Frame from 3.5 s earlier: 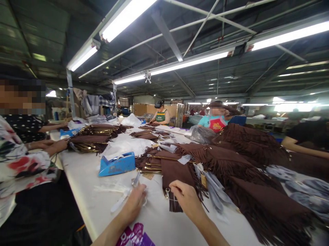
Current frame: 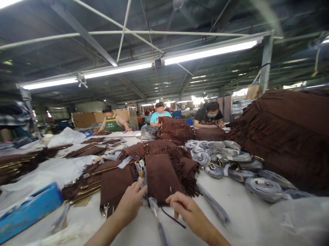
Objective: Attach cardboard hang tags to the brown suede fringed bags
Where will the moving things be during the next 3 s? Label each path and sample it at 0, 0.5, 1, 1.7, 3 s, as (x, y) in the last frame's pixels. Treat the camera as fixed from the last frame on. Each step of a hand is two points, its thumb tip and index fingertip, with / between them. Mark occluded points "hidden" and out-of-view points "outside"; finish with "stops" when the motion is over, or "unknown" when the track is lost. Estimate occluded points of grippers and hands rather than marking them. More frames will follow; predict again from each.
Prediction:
brown suede fringed bag: (162, 178) (164, 183) (160, 190) (165, 202) (165, 205)
left hand: (138, 203)/(148, 190) (152, 205)/(152, 209) (127, 190)/(124, 193) (151, 204)/(149, 213) (181, 206)/(187, 196)
right hand: (171, 204)/(171, 213) outside (201, 199)/(198, 202) (181, 221)/(179, 231) (188, 198)/(194, 206)

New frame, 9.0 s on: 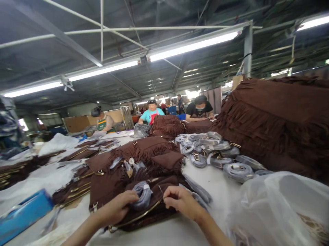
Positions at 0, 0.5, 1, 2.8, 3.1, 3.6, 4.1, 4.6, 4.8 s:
brown suede fringed bag: (147, 204) (130, 198) stops
coiled strap in plastic wrap: (142, 195) (137, 196) (139, 198) (147, 194) (147, 205) (150, 203) (139, 199) (139, 199) (143, 203)
left hand: (128, 205)/(142, 202) (149, 191)/(149, 187) (146, 184)/(149, 183) (145, 174)/(146, 181) (156, 180)/(154, 185) (158, 190)/(159, 184) (158, 191)/(158, 186) (160, 191)/(157, 190) (147, 185)/(151, 184)
right hand: (167, 201)/(166, 204) (165, 200)/(166, 203) (165, 198)/(165, 202) (159, 192)/(162, 194) (161, 184)/(165, 186) (162, 183)/(163, 187) (163, 188)/(161, 192) (163, 190)/(161, 197) (165, 184)/(160, 185)

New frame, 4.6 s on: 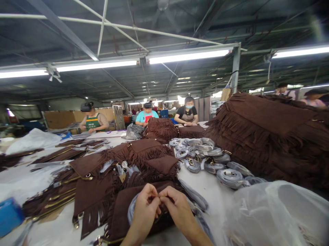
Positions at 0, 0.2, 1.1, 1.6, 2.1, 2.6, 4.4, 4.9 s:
brown suede fringed bag: (141, 210) (141, 210) (144, 210) (146, 207) (148, 206) (141, 209) (173, 192) (173, 192)
coiled strap in plastic wrap: (137, 208) (142, 213) (155, 209) (139, 217) hidden hidden hidden hidden
left hand: (159, 198)/(156, 198) (146, 193)/(150, 190) (132, 192)/(131, 203) (136, 198)/(133, 212) (135, 205)/(143, 201) (103, 221)/(113, 219) unknown
right hand: (162, 197)/(161, 206) (166, 191)/(160, 193) (167, 236)/(156, 218) (149, 211)/(146, 214) (144, 227)/(137, 220) (151, 224)/(146, 231) outside (292, 222)/(283, 220)

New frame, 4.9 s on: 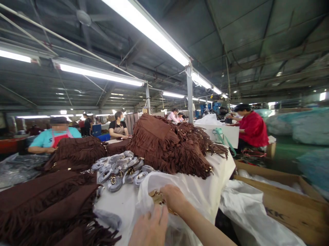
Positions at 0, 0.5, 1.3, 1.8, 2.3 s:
cardboard hang tag with string: hidden hidden (166, 185) (174, 217) outside
left hand: (154, 228)/(165, 212) (141, 235)/(153, 227) (169, 221)/(169, 190) outside outside
right hand: (165, 196)/(163, 198) (161, 203)/(158, 205) (171, 185)/(170, 190) (171, 211)/(169, 222) outside

